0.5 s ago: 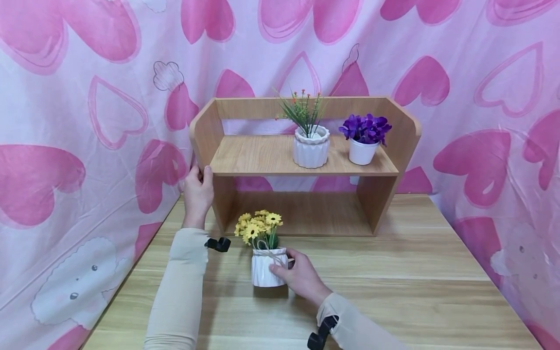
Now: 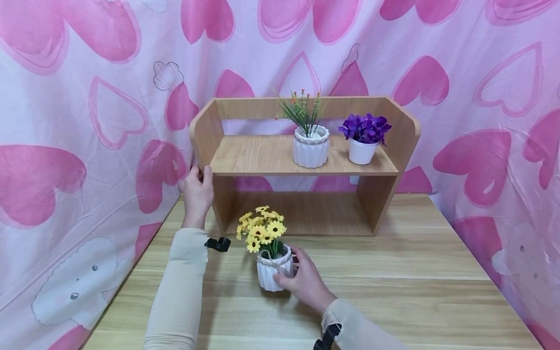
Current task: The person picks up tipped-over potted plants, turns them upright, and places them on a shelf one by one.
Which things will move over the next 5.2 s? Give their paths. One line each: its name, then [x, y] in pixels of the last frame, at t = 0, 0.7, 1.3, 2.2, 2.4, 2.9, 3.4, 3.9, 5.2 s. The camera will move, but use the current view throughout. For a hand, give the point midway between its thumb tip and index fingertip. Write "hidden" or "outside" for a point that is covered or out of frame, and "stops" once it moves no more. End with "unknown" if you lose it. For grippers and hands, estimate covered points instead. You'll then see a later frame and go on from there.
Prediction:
yellow flowers in white pot: [272, 258] [274, 263] [276, 266] [277, 266] [276, 265] [277, 258] [277, 244] [274, 227] [254, 182]
right hand: [280, 263] [282, 272] [284, 273] [279, 271] [278, 270] [279, 263] [281, 248] [278, 232] [260, 188]

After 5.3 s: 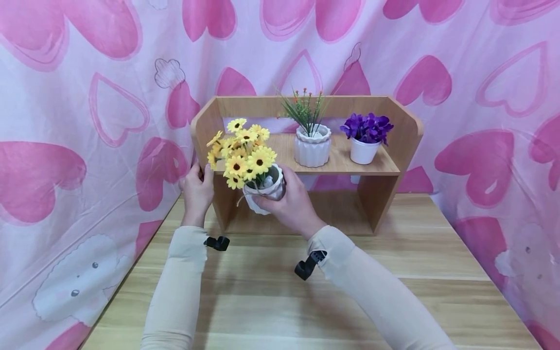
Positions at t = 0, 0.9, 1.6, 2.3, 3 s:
yellow flowers in white pot: [256, 176] [257, 150] [252, 138] [251, 132] [251, 131]
right hand: [262, 181] [261, 154] [257, 142] [260, 137] [261, 137]

